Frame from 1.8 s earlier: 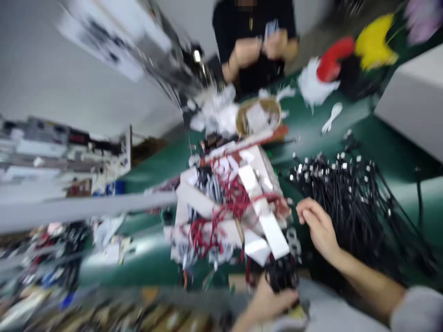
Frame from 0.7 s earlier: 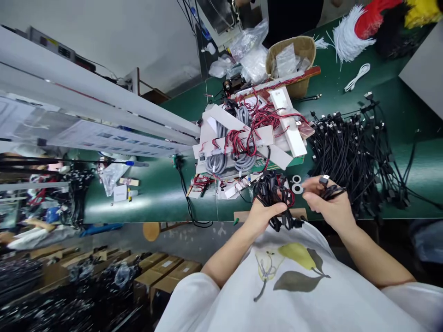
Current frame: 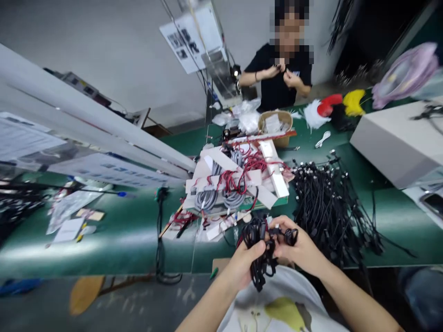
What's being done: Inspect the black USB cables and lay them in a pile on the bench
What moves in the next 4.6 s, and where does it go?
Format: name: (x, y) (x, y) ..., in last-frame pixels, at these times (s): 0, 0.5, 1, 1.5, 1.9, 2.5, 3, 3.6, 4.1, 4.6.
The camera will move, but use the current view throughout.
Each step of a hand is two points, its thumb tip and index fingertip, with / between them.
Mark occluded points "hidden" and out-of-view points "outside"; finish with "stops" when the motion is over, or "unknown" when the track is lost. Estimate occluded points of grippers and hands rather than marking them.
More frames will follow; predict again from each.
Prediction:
bunch of coiled black USB cables: (259, 249) (256, 251) (260, 261) (266, 268) (261, 277) (235, 266) (212, 290) outside outside outside
small coiled black USB cable: (286, 236) (302, 239) (295, 255) (296, 268) (291, 249) (277, 258) (274, 278) (268, 313) (273, 307) (273, 303)
left hand: (266, 241)/(270, 239) (268, 245)/(264, 226) (273, 264)/(273, 237) (285, 282)/(282, 266) (259, 263)/(273, 260) (256, 279)/(257, 257) (248, 288)/(239, 279) outside outside outside
right hand: (275, 249)/(273, 232) (297, 242)/(289, 231) (287, 264)/(284, 257) (284, 268)/(280, 257) (285, 250)/(287, 248) (264, 261)/(271, 258) (268, 281)/(263, 281) (268, 319)/(263, 315) (269, 316)/(262, 306) (267, 313)/(262, 306)

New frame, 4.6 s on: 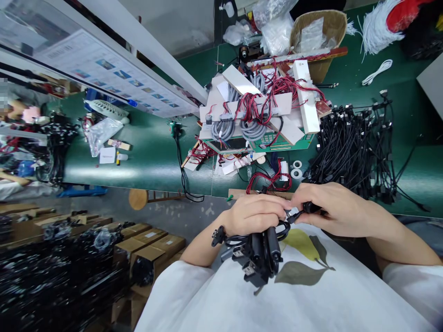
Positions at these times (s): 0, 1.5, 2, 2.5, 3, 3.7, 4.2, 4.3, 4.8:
bunch of coiled black USB cables: (258, 247) (254, 246) (256, 240) (263, 219) (262, 220) (259, 232) (262, 242) (264, 237) (274, 211)
small coiled black USB cable: (305, 209) (309, 209) (312, 208) (322, 201) (323, 200) (322, 201) (318, 212) (321, 207) (323, 185)
left hand: (276, 225)/(275, 231) (278, 229)/(276, 232) (277, 228)/(276, 229) (284, 213)/(275, 213) (284, 212)/(276, 212) (284, 217)/(284, 219) (284, 227)/(280, 229) (286, 226)/(282, 228) (293, 195)/(293, 201)
right hand: (297, 216)/(293, 210) (300, 214)/(299, 211) (303, 212)/(305, 212) (306, 214)/(313, 202) (310, 214)/(315, 203) (307, 213)/(313, 204) (311, 213)/(313, 213) (311, 211)/(314, 211) (314, 188)/(317, 187)

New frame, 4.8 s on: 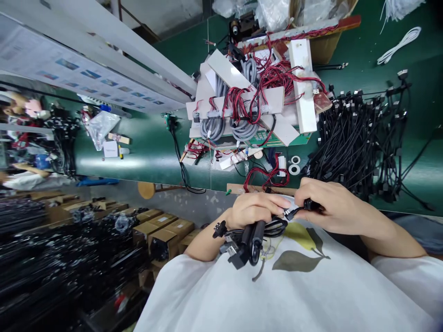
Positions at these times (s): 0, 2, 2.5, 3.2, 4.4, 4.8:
bunch of coiled black USB cables: (247, 240) hidden hidden (324, 78) (307, 123) (321, 122)
small coiled black USB cable: (306, 207) (366, 138) (368, 139) (404, 65) (419, 91) (363, 106)
right hand: (296, 208)/(299, 209) (345, 154)/(353, 141) (355, 152)/(355, 141) (398, 68)/(386, 61) (384, 97)/(389, 80) (361, 105)/(351, 109)

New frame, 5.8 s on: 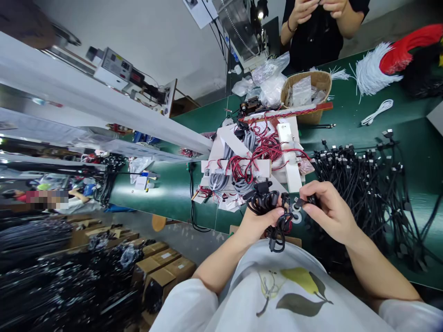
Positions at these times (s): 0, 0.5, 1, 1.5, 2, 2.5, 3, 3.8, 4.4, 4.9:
bunch of coiled black USB cables: (270, 212) (265, 219) (253, 231) (240, 229) (234, 229) (231, 237) (233, 250) (237, 268) (236, 243) (238, 242)
small coiled black USB cable: (309, 200) (305, 210) (303, 229) (287, 236) (266, 228) (264, 239) (259, 245) (263, 249) stops
left hand: (282, 208)/(282, 205) (278, 214)/(276, 209) (269, 233)/(274, 229) (253, 227)/(259, 218) (256, 235)/(256, 218) (256, 245)/(253, 227) (253, 244)/(254, 235) (252, 253)/(251, 248) (259, 250)/(255, 238) (258, 248)/(256, 238)
right hand: (304, 206)/(301, 195) (310, 214)/(294, 199) (313, 236)/(293, 220) (289, 232)/(276, 220) (270, 233)/(259, 217) (267, 239)/(255, 225) (265, 245)/(249, 231) (269, 248)/(254, 232) (268, 248)/(254, 235) (267, 247)/(252, 237)

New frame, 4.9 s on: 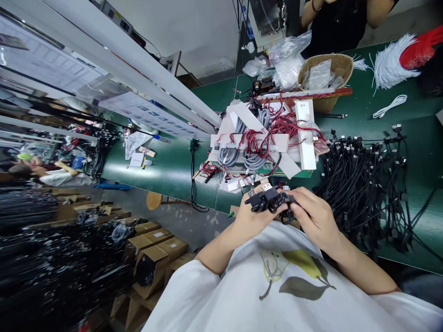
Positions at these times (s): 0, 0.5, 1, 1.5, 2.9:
bunch of coiled black USB cables: (264, 199) (267, 197) (269, 195) (273, 197) (277, 180)
small coiled black USB cable: (287, 207) (287, 204) (289, 201) (291, 200) (299, 190)
left hand: (286, 204)/(282, 197) (285, 202)/(281, 196) (285, 199)/(284, 195) (285, 199)/(286, 193) (300, 187)/(293, 182)
right hand: (292, 205)/(278, 195) (293, 203)/(280, 194) (295, 200)/(283, 190) (298, 199)/(287, 190) (304, 187)/(293, 182)

